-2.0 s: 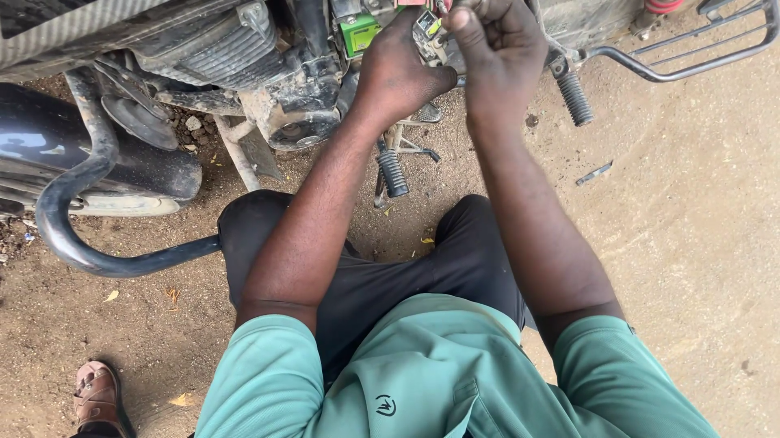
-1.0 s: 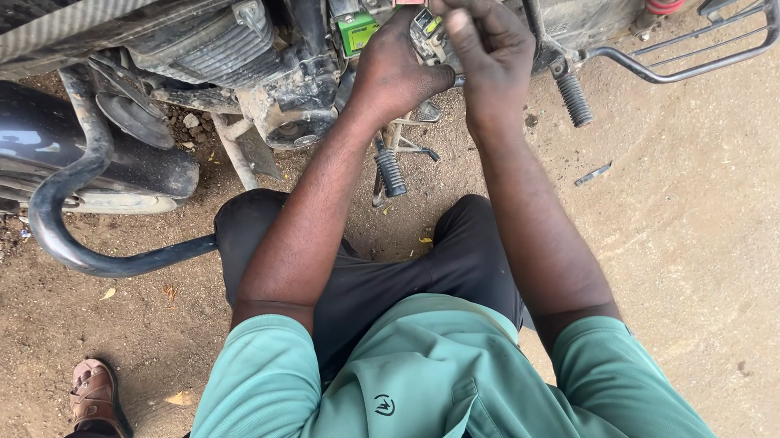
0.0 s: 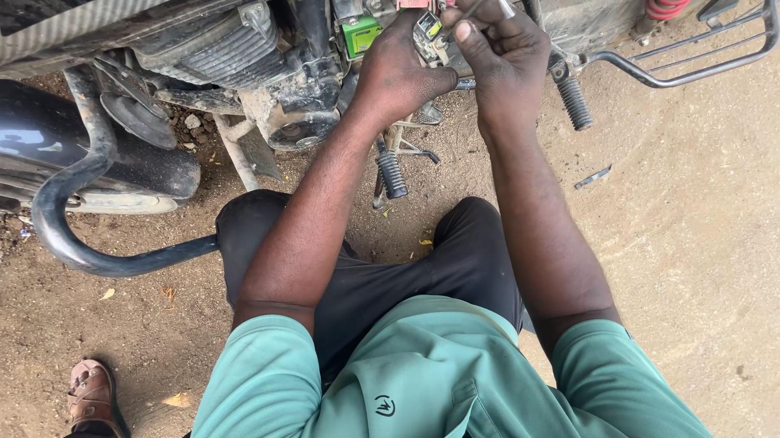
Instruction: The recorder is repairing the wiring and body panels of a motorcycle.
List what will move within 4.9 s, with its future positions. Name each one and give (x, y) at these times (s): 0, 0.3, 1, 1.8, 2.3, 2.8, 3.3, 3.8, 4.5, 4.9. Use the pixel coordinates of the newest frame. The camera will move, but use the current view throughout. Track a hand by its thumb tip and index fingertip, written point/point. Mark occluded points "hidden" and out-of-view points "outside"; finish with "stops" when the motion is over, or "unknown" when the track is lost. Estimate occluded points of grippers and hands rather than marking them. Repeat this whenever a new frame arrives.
silver L-shaped Allen key: (490, 6) (495, 22) (503, 29) (530, 54) (560, 62) (553, 179) (546, 211) (580, 219) hidden hidden
starter relay with yellow fuse: (429, 32) (428, 32) (434, 32) (418, 38) (418, 38) (418, 38) (418, 38) (418, 38) (429, 62) (437, 50)
left hand: (450, 83)/outside (457, 81)/(432, 5) (456, 79)/(430, 0) (469, 80)/(467, 46) (459, 46)/(452, 47) (523, 146)/(517, 160) (508, 184)/(503, 163) (404, 56)/(376, 34) (450, 66)/(416, 31) (449, 69)/(419, 13)
right hand: (457, 28)/(460, 16) (437, 45)/(448, 27) (454, 38)/(466, 34) (486, 58)/(483, 56) (520, 56)/(514, 50) (526, 160)/(531, 145) (526, 204)/(530, 204) (571, 202)/(574, 207) (529, 86)/(525, 77) (491, 45)/(490, 44)

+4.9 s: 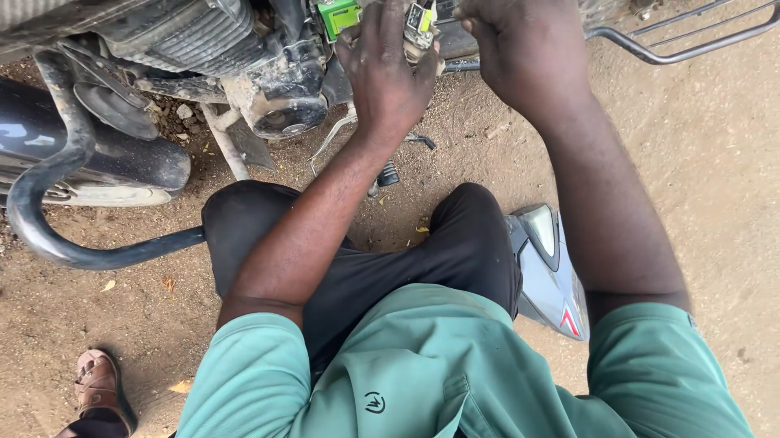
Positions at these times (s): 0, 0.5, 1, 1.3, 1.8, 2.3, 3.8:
starter relay with yellow fuse: (419, 27) (419, 17) (417, 14) stops
right hand: (472, 19)/(472, 19) (475, 15)/(469, 0) unknown

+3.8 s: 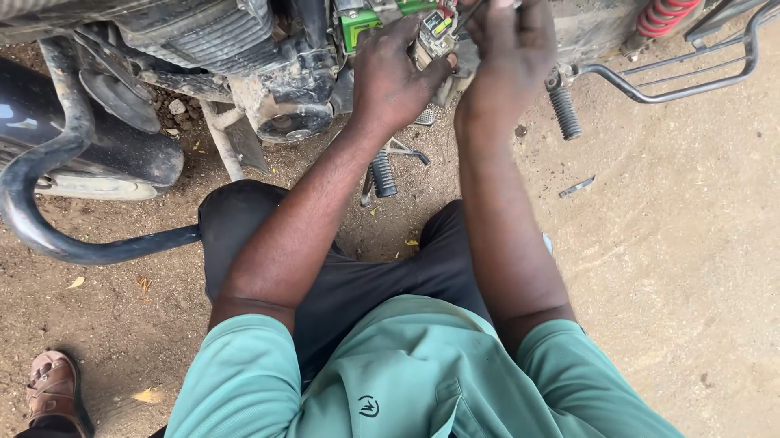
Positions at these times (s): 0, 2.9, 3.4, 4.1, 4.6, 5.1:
silver L-shaped Allen key: (472, 11) hidden (507, 7) (472, 11) (521, 51) (554, 122)
starter relay with yellow fuse: (435, 34) (440, 30) (438, 34) (437, 33) (425, 49) (492, 101)
left hand: (451, 61)/(432, 21) (456, 59)/(439, 18) (456, 59)/(441, 19) (453, 64)/(433, 15) (437, 70)/(419, 45) (500, 130)/(515, 71)

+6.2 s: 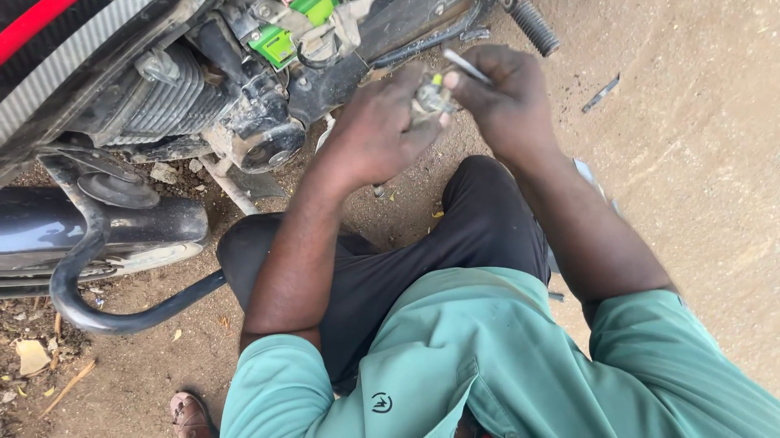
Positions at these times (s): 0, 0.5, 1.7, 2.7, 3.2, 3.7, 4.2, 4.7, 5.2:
silver L-shaped Allen key: (466, 66) (480, 82) (536, 159) (389, 245) (381, 257) (524, 249) (333, 300) (367, 287) (418, 306)
starter relay with yellow fuse: (431, 99) (448, 131) (514, 158) (388, 261) (381, 264) (509, 221) (310, 305) (345, 279) (255, 254)
left hand: (446, 127)/(418, 90) (440, 145)/(463, 111) (385, 199)/(362, 137) (372, 280)/(371, 244) (355, 265)/(368, 243) (482, 204)/(508, 205) (286, 275)/(314, 257) (325, 272)/(337, 258) (224, 274)/(260, 245)
right hand: (444, 84)/(449, 91) (475, 92)/(469, 104) (515, 165)/(513, 161) (397, 289)/(375, 244) (378, 292)/(365, 246) (500, 267)/(516, 220) (348, 331)/(324, 289) (368, 305)/(366, 271) (395, 304)/(401, 282)

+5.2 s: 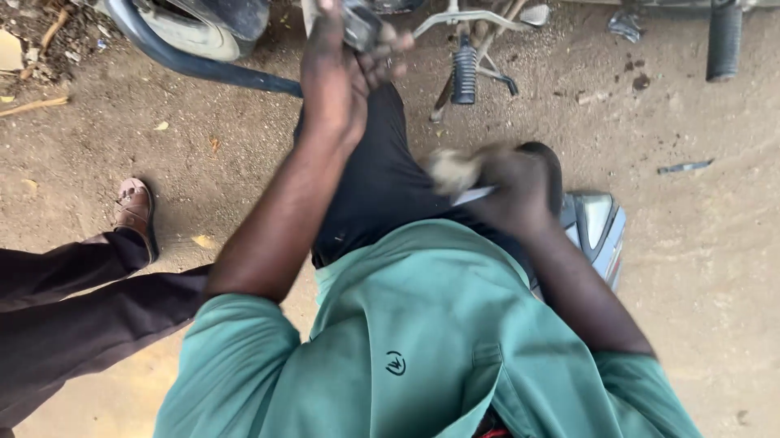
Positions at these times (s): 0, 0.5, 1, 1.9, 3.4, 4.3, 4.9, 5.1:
starter relay with yellow fuse: (361, 24) (333, 85) (251, 109) hidden hidden hidden hidden hidden
left hand: (321, 19)/(368, 21) (307, 78)/(330, 56) (271, 115)/(233, 91) (203, 125)/(210, 115) (518, 66)/(507, 46) unknown
right hand: (449, 181)/(475, 160) (578, 136)/(593, 146) (616, 137)/(598, 144) (613, 164)/(606, 162) outside unknown

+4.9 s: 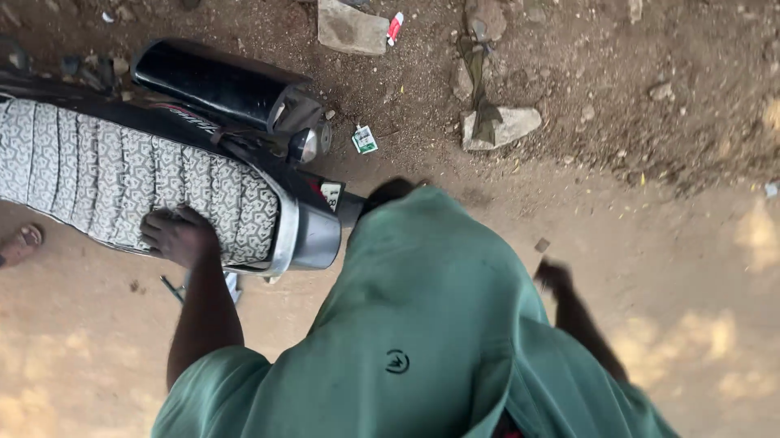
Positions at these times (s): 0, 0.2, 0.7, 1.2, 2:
left hand: (182, 206)/(166, 218) (179, 212)/(162, 222) (142, 134)/(124, 157) outside outside
right hand: (543, 248)/(539, 255) (577, 116)/(573, 122) (487, 32)/(487, 34) outside outside

